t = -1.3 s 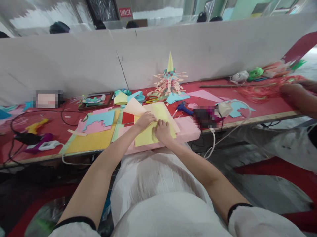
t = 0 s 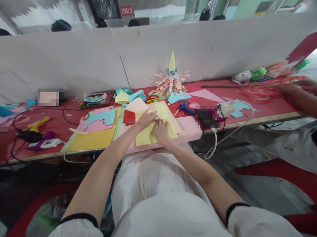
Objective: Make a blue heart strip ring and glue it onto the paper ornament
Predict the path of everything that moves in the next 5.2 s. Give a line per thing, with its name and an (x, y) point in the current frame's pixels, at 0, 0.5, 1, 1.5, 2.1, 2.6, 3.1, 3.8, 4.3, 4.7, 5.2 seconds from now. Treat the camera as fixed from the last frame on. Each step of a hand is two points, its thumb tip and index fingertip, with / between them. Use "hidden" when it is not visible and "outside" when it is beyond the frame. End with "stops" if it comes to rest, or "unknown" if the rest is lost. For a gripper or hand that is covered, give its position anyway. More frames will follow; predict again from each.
peach paper sheet rolled into a cone: (139, 107) (139, 107) (140, 106) (141, 103) (144, 102) (145, 103) (144, 101) (146, 98) (151, 110) (157, 120) (156, 124)
left hand: (157, 119)/(158, 119) (155, 120)/(157, 120) (155, 118)/(157, 119) (155, 119)/(158, 119) (156, 118)/(160, 118) (157, 119)/(159, 118) (156, 116)/(159, 115) (124, 99)/(124, 96) (132, 97)/(133, 96) (142, 99)/(143, 97) (143, 98)/(144, 98)
right hand: (158, 126)/(157, 119) (158, 126)/(158, 119) (161, 124)/(159, 119) (165, 122)/(160, 119) (166, 122)/(161, 119) (165, 121)/(161, 119) (165, 119)/(161, 116) (141, 118)/(139, 118) (167, 87)/(164, 90) (151, 94)/(149, 100) (146, 104)/(145, 109)

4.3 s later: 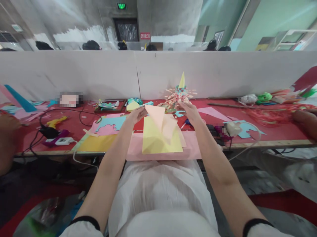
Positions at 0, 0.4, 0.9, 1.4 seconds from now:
peach paper sheet rolled into a cone: (160, 120) (165, 131) (164, 134) (163, 135)
left hand: (144, 107)/(145, 106) (154, 110)/(155, 108) (155, 109)/(156, 109) (158, 107)/(158, 110)
right hand: (178, 102)/(175, 104) (163, 106)/(160, 111) (157, 115)/(156, 119) (157, 114)/(153, 119)

